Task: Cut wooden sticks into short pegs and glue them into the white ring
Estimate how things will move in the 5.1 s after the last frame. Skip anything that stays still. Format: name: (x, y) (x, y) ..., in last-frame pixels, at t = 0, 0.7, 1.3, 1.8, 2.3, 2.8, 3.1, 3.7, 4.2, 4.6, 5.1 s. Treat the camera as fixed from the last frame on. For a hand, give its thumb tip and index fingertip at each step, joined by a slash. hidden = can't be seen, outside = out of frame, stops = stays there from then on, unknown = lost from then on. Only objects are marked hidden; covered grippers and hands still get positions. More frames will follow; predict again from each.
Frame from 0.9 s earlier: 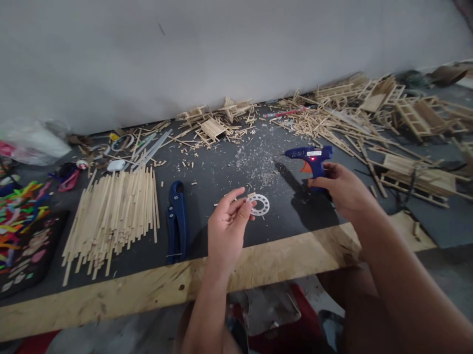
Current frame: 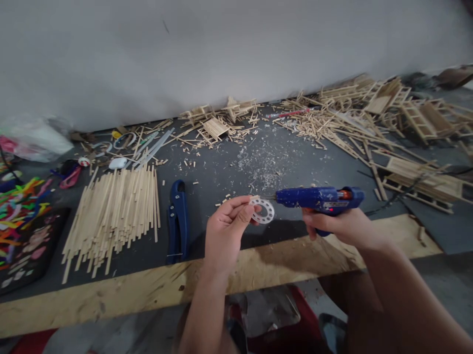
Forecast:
white perforated ring: (262, 210) (263, 211) (264, 210) (265, 210) (263, 209) (229, 195) (217, 190) (214, 201) (244, 206) (270, 211) (275, 211)
blue hot glue gun: (321, 201) (323, 200) (323, 200) (324, 199) (329, 184) (305, 171) stops
short wooden peg: hidden hidden hidden hidden hidden hidden hidden hidden (268, 205) (285, 197) (279, 201)
left hand: (252, 207)/(252, 199) (254, 207)/(254, 199) (255, 206)/(254, 198) (256, 206)/(255, 199) (254, 205)/(248, 192) (223, 196)/(219, 184) (212, 192)/(204, 180) (207, 202)/(202, 191) (235, 206)/(232, 193) (262, 209)/(262, 198) (267, 212)/(266, 200)
right hand: (300, 219)/(309, 226) (302, 218)/(310, 225) (303, 218)/(311, 224) (304, 217)/(310, 223) (306, 197)/(313, 201) (332, 163)/(332, 165) (258, 220)/(253, 215) (230, 222)/(227, 224) (270, 204)/(267, 204) (289, 196)/(287, 196) (285, 199)/(280, 201)

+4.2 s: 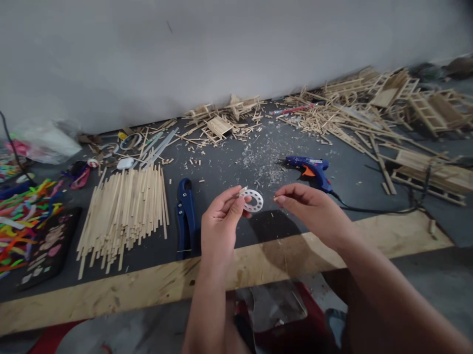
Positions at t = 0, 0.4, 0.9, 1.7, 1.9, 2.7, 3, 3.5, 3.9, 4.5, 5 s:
white perforated ring: (252, 201) (278, 205) (284, 205) stops
short wooden peg: (275, 200) (293, 191) (287, 195) (287, 194) (287, 194) (285, 195) (284, 193) (285, 196) stops
left hand: (243, 200)/(240, 188) (270, 203)/(269, 192) (275, 206)/(273, 195) (275, 207)/(274, 195) (275, 206)/(275, 195) (276, 207)/(275, 195) (276, 204)/(274, 194) (278, 202)/(279, 196) stops
right hand: (278, 199)/(274, 198) (296, 190)/(295, 190) (294, 193)/(288, 195) (294, 192)/(287, 189) (291, 195)/(288, 193) (291, 196)/(289, 197) (286, 200)/(285, 197) stops

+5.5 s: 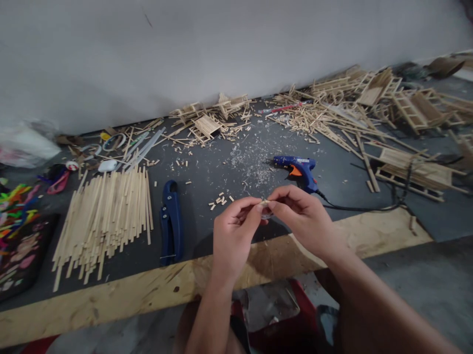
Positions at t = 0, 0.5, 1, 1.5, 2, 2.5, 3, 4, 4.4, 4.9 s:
white perforated ring: (266, 209) (268, 210) (268, 210) (263, 206) (263, 205) (256, 204) stops
blue hot glue gun: (299, 166) (299, 166) (299, 166) (299, 166) (299, 166) (299, 166) (298, 163) (318, 194) stops
short wooden peg: (266, 203) (268, 202) (268, 202) (267, 198) (266, 196) (255, 193) (249, 194) stops
left hand: (262, 206)/(263, 202) (263, 207)/(264, 201) (264, 206)/(264, 201) (258, 202)/(258, 197) (257, 200)/(256, 196) (249, 198)/(247, 193) (243, 200)/(242, 195) (245, 199)/(246, 194) stops
right hand: (270, 203)/(269, 204) (272, 204)/(270, 205) (273, 204)/(271, 204) (270, 203)/(268, 196) (270, 202)/(267, 205) (308, 174)/(305, 175) (300, 177)/(310, 168) (297, 211)/(304, 219) stops

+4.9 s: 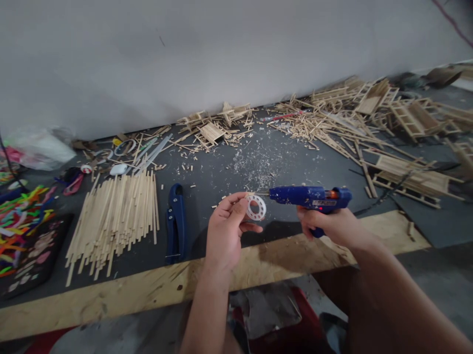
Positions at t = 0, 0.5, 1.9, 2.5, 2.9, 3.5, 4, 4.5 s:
white perforated ring: (255, 207) (252, 206) (214, 191) (232, 201) (258, 211) (264, 212) stops
blue hot glue gun: (313, 199) (309, 182) (299, 178) stops
short wooden peg: (251, 195) (248, 193) (208, 182) (227, 189) (257, 198) hidden hidden hidden
short wooden peg: hidden hidden hidden (260, 200) (270, 201) stops
left hand: (247, 201)/(248, 196) (244, 200)/(245, 195) (206, 187)/(206, 185) (224, 196)/(223, 193) (250, 204)/(251, 200) (257, 205)/(257, 201) stops
right hand: (294, 214)/(302, 221) (293, 194)/(298, 201) (236, 207)/(232, 202) (259, 205)/(257, 199) (271, 206)/(270, 203) (275, 207)/(275, 204) stops

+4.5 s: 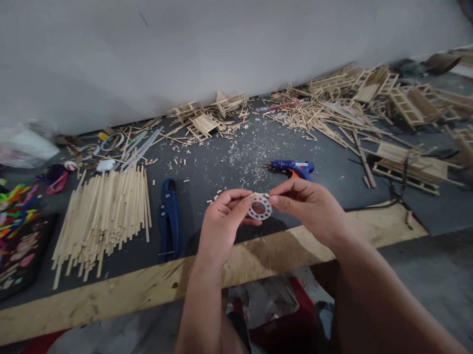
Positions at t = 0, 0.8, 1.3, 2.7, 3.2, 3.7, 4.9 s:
white perforated ring: (259, 207) (261, 208) (259, 206) (263, 205) (263, 204) (266, 205) (244, 198)
short wooden peg: (266, 196) (266, 196) (266, 195) (268, 196) (268, 196) (267, 197) (244, 186)
left hand: (252, 199)/(252, 195) (254, 200)/(254, 196) (252, 199)/(252, 197) (256, 200)/(255, 199) (263, 202)/(260, 195) (265, 203)/(264, 200) (242, 196)/(238, 190)
right hand: (271, 200)/(270, 197) (269, 201)/(271, 199) (269, 197)/(268, 194) (269, 200)/(268, 199) (269, 200)/(268, 196) (272, 198)/(270, 201) (310, 179)/(315, 187)

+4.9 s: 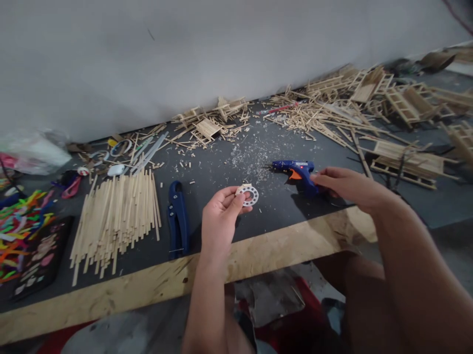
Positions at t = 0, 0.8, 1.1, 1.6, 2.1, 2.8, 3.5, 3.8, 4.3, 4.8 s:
white perforated ring: (248, 196) (252, 197) (252, 194) (251, 193) (252, 192) (253, 192) (253, 191) (240, 187) (228, 187) (214, 180)
blue hot glue gun: (297, 170) (312, 179) (308, 182) (307, 181) (307, 181) (311, 179) (335, 142) (306, 154) (297, 162) (289, 168)
short wooden peg: (248, 185) (248, 185) (246, 182) (245, 182) (246, 180) (246, 180) (248, 180) (236, 178) (224, 177) (208, 170)
left hand: (246, 194)/(242, 189) (247, 193)/(249, 190) (247, 190)/(249, 189) (246, 189)/(248, 188) (247, 189)/(249, 188) (247, 189)/(250, 189) (248, 189)/(250, 186) (235, 186)/(236, 184) (222, 186)/(224, 185) (208, 180)/(207, 180)
right hand: (310, 177)/(315, 184) (292, 196)/(297, 201) (288, 199)/(297, 206) (288, 200)/(299, 208) (289, 199)/(298, 206) (292, 197)/(300, 203) (336, 155)/(320, 157) (299, 166)/(299, 164) (298, 166)/(296, 170) (254, 202)/(248, 198)

